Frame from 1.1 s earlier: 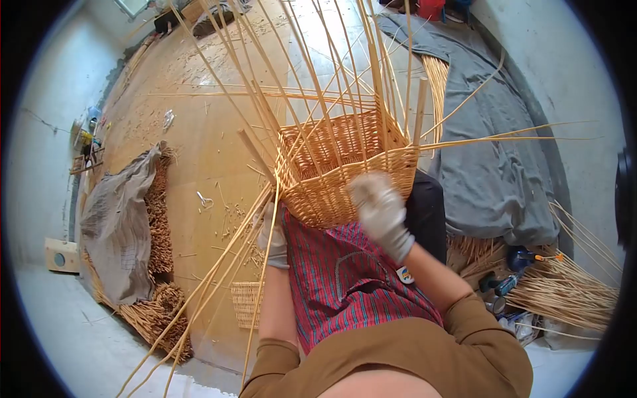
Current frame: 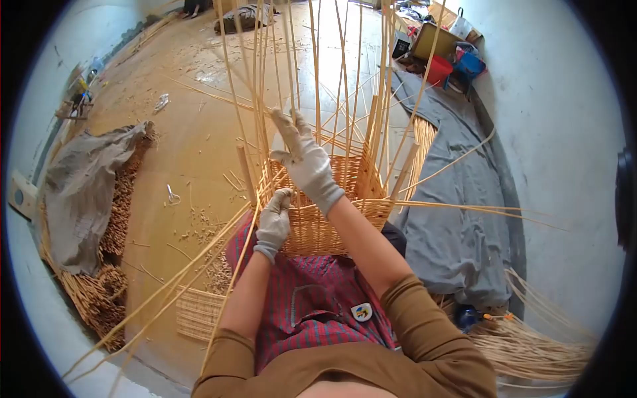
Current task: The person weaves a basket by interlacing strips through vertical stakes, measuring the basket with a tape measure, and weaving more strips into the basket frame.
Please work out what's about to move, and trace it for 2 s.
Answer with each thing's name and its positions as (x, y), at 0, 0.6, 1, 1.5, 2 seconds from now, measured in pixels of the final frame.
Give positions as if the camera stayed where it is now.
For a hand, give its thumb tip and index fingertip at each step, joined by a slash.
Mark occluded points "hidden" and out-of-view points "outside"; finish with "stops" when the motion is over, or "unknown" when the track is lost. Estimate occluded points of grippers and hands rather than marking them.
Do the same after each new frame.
long thin willow weaving strip: hidden (426, 204) (447, 200) (446, 205) (444, 213)
left hand: (289, 200)/(292, 192) (292, 201)/(293, 188) (327, 198)/(327, 199) (325, 191)/(326, 201) (351, 194)/(347, 180)
right hand: (290, 150)/(290, 115) (336, 191)/(345, 170) (364, 180)/(372, 162) (361, 211)/(371, 187) (422, 206)/(421, 202)

